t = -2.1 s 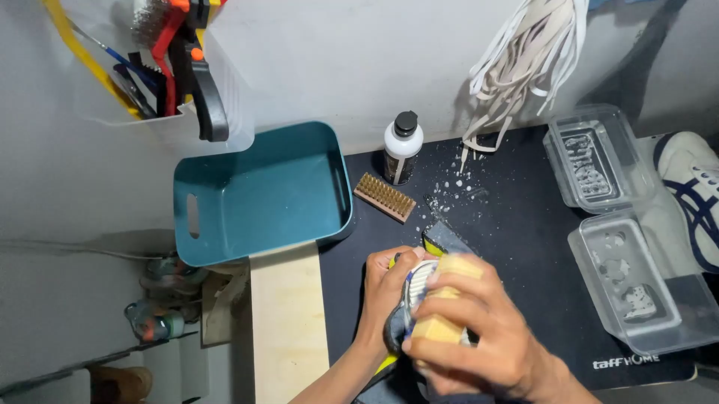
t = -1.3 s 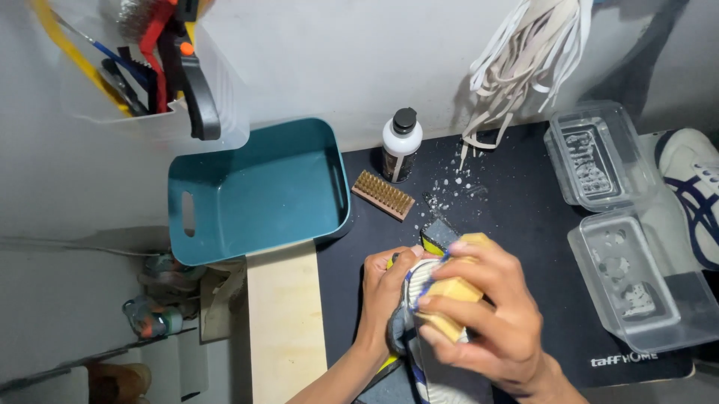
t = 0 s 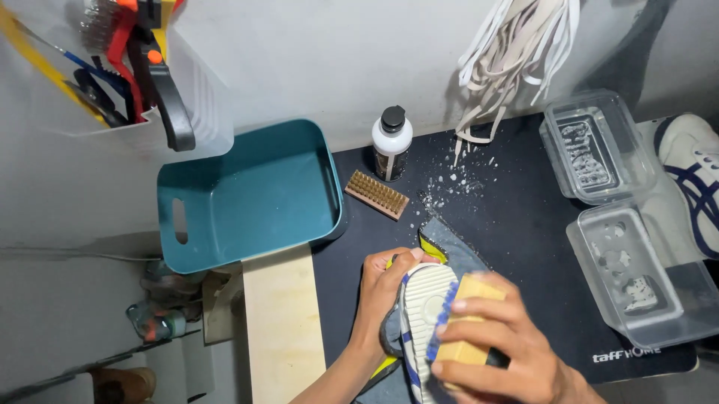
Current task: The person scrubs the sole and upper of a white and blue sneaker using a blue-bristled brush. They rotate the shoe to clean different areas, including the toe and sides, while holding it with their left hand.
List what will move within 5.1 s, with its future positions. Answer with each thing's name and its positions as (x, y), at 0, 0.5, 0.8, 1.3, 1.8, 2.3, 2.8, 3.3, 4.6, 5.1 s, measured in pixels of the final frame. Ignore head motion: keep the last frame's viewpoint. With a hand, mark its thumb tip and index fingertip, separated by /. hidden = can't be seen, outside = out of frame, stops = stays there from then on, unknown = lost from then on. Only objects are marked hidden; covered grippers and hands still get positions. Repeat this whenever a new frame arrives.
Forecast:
white and blue sneaker without laces: (433, 334) (445, 348) (445, 346) (439, 345) (443, 354) (437, 350) (439, 359) (438, 353) (437, 348) (445, 353)
wooden brush with blue bristles: (463, 328) (498, 242) (474, 267) (464, 320) (447, 276) (452, 347) (429, 298) (457, 345) (446, 334) (474, 282)
grey and yellow microfiber cloth: (413, 331) (471, 343) (471, 352) (437, 336) (451, 354) (432, 335) (424, 347) (423, 344) (425, 338) (458, 351)
left hand: (422, 255)/(439, 272) (420, 245)/(443, 271) (422, 246)/(433, 271) (417, 251)/(418, 281) (418, 250)/(404, 288) (417, 251)/(422, 280) (409, 254)/(402, 284) (420, 250)/(428, 281) (416, 244)/(410, 279) (420, 245)/(404, 284)
right hand: (445, 386)/(437, 368) (515, 264)/(499, 209) (466, 267)/(486, 208) (455, 310)/(453, 273) (441, 250)/(438, 211) (445, 333)/(442, 291) (423, 280)/(416, 238) (449, 322)/(441, 279) (440, 319)/(436, 278) (470, 264)/(465, 222)

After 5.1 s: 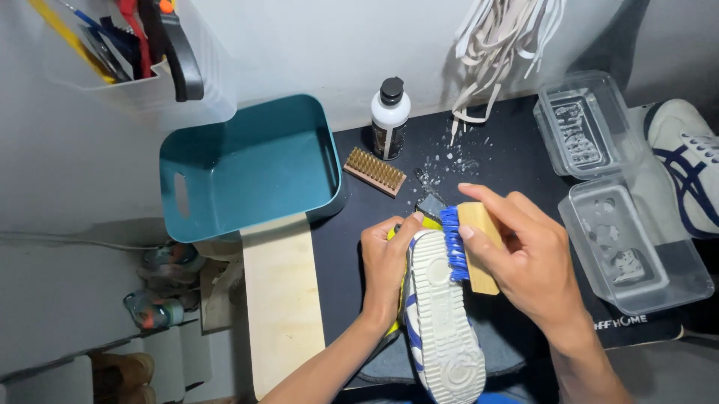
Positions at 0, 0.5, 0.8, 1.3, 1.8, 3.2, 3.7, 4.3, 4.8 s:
wooden brush with blue bristles: (471, 247) (488, 336) (473, 250) (489, 313) (439, 234) (631, 241) (694, 250) (617, 244) (628, 251)
grey and yellow microfiber cloth: (455, 314) (454, 302) (456, 311) (453, 306) (452, 312) (480, 294) (476, 291) (480, 293) (482, 293)
left hand: (420, 215)/(404, 251) (421, 215)/(416, 248) (418, 218)/(424, 250) (418, 218)/(421, 252) (409, 228)/(393, 252) (410, 215)/(425, 243) (415, 214)/(433, 242) stops
right hand: (468, 229)/(464, 190) (481, 320)/(472, 282) (470, 231)/(465, 189) (486, 299)/(480, 252) (431, 258)/(408, 213) (625, 249)/(653, 208) (700, 241)/outside (605, 253)/(629, 218) (618, 256)/(643, 231)

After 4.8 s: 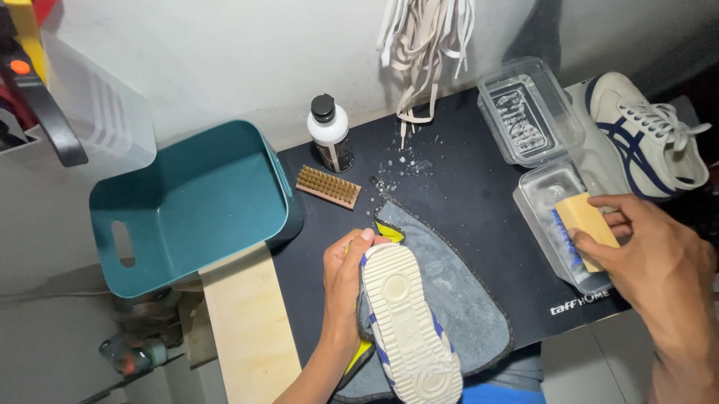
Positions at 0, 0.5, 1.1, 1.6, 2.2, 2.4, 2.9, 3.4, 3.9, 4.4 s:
white and blue sneaker without laces: (409, 324) (411, 324) (410, 325) (409, 324) (409, 323) (410, 324) (413, 327) (433, 315) (431, 313) (430, 302)
wooden brush with blue bristles: (581, 231) (614, 223) (604, 223) (608, 220) (613, 226) (612, 232) (645, 226) (627, 218) (424, 234) (456, 224)
grey and yellow microfiber cloth: (443, 300) (446, 299) (444, 300) (444, 300) (442, 298) (444, 298) (450, 305) (477, 307) (457, 319) (465, 313)
left hand: (372, 231)/(390, 255) (372, 230)/(390, 254) (372, 230)/(391, 254) (372, 230)/(389, 255) (372, 227)/(390, 254) (371, 227)/(389, 253) (372, 230)/(390, 256) (410, 215)/(416, 248) (384, 218)/(388, 242) (408, 210)/(388, 244)
right hand: (572, 238)/(592, 209) (609, 220)/(639, 185) (597, 222)/(615, 195) (606, 215)/(636, 187) (612, 223)/(646, 190) (609, 230)/(624, 208) (645, 223)/outside (642, 242)/(686, 185) (420, 257)/(393, 219) (452, 240)/(441, 202)

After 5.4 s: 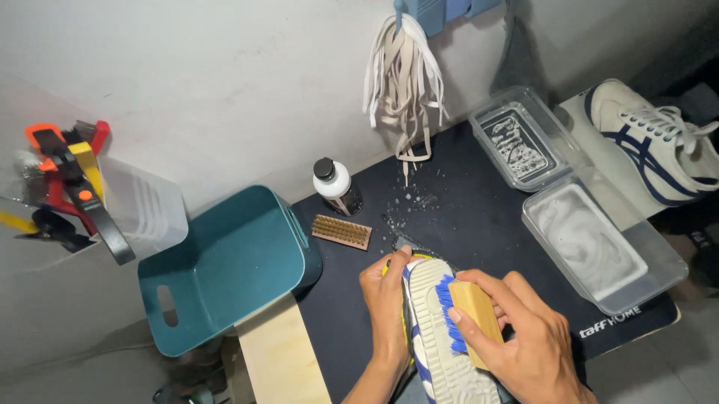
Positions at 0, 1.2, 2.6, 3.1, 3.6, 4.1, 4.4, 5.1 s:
white and blue sneaker without laces: (445, 339) (438, 339) (450, 350) (446, 350) (442, 354) (444, 364) (447, 355) (442, 350)
wooden brush with blue bristles: (471, 321) (441, 328) (452, 272) (477, 334) (473, 333) (413, 279) (451, 262) (439, 305)
grey and yellow microfiber cloth: (421, 348) (413, 348) (472, 352) (419, 355) (413, 354) (460, 365) (472, 350) (412, 352)
left hand: (409, 248)/(419, 278) (407, 247)/(416, 276) (411, 250)/(402, 287) (406, 251)/(399, 287) (406, 259)/(396, 294) (399, 265)/(402, 291) (411, 260)/(415, 286) (400, 248)/(411, 277)
right hand: (456, 315)/(461, 280) (427, 316)/(429, 283) (442, 254)/(439, 232) (466, 320)/(461, 295) (462, 319)/(458, 297) (412, 300)/(380, 260) (457, 275)/(434, 237) (428, 304)/(438, 264)

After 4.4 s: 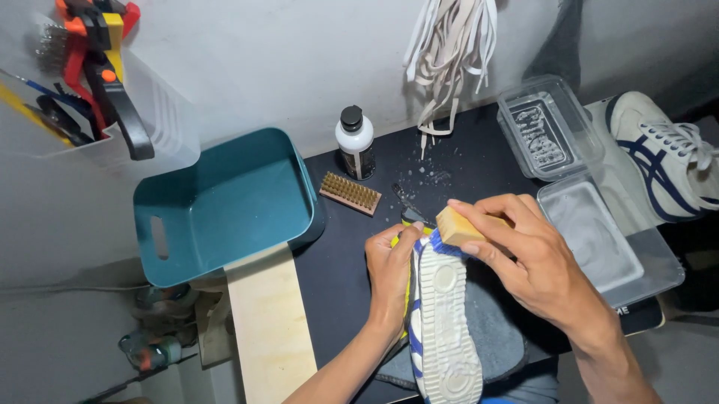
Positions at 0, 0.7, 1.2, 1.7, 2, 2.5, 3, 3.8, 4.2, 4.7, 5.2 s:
white and blue sneaker without laces: (444, 322) (440, 317) (436, 314) (433, 311) (438, 320) (438, 322) (440, 321) (442, 323) (439, 324) (457, 302) (453, 324)
wooden brush with blue bristles: (466, 230) (446, 271) (460, 365) (446, 360) (464, 283) (483, 333) (478, 313) (487, 296) (468, 308) (510, 281) (558, 304)
grey and yellow microfiber cloth: (470, 320) (410, 315) (450, 304) (458, 304) (405, 322) (406, 320) (405, 321) (406, 323) (404, 323) (426, 289) (394, 310)
left hand: (421, 227)/(422, 252) (412, 213)/(419, 243) (413, 215)/(428, 242) (414, 215)/(407, 252) (417, 216)/(406, 250) (417, 220)/(406, 254) (415, 220)/(402, 255) (417, 221)/(404, 256) (413, 221)/(395, 255) (414, 245)/(409, 222) (462, 351)/(418, 334)
right hand: (470, 244)/(453, 204) (436, 269)/(451, 231) (445, 360)/(462, 326) (436, 355)/(454, 333) (456, 271)/(480, 241) (476, 322)/(485, 289) (468, 305)/(483, 275) (481, 277)/(492, 249) (457, 296)/(465, 274) (518, 277)/(522, 233) (558, 323)/(599, 245)

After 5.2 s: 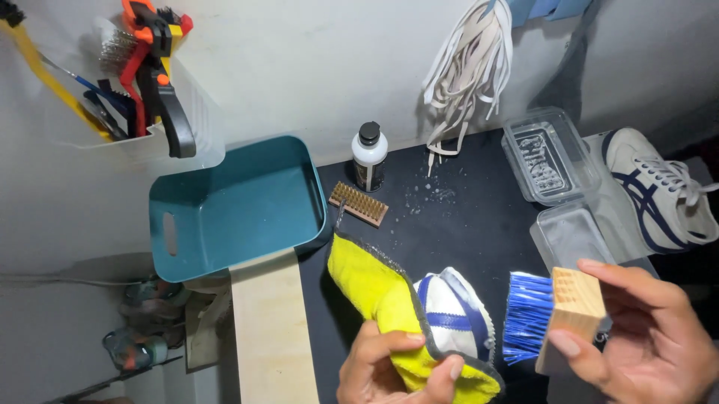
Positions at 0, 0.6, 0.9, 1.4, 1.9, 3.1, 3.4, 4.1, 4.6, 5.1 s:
white and blue sneaker without laces: (455, 331) (457, 316) (455, 320) (444, 325) (444, 326) (448, 335) (461, 341) (475, 349) (497, 355) (487, 353)
wooden brush with blue bristles: (555, 319) (539, 302) (526, 292) (503, 296) (504, 300) (495, 294) (518, 304) (546, 315) (558, 307) (543, 310)
grey and yellow microfiber cloth: (399, 314) (408, 321) (406, 325) (391, 314) (386, 294) (396, 306) (408, 302) (419, 319) (429, 339) (422, 350)
left hand: (462, 358)/(421, 339) (453, 349)/(408, 325) (417, 331)/(386, 301) (380, 302)/(373, 277) (402, 256)/(402, 243) (414, 299)/(413, 249) (433, 313)/(433, 260) (480, 357)/(455, 288) (492, 395)/(437, 286) (394, 279)/(375, 269)
right hand: (553, 337)/(595, 265) (539, 297)/(577, 237) (535, 283)/(541, 228) (511, 288)/(507, 236) (512, 291)/(506, 242) (505, 268)/(473, 252) (534, 277)/(495, 254) (573, 297)/(534, 246) (593, 283)/(510, 243) (571, 294)/(496, 254)

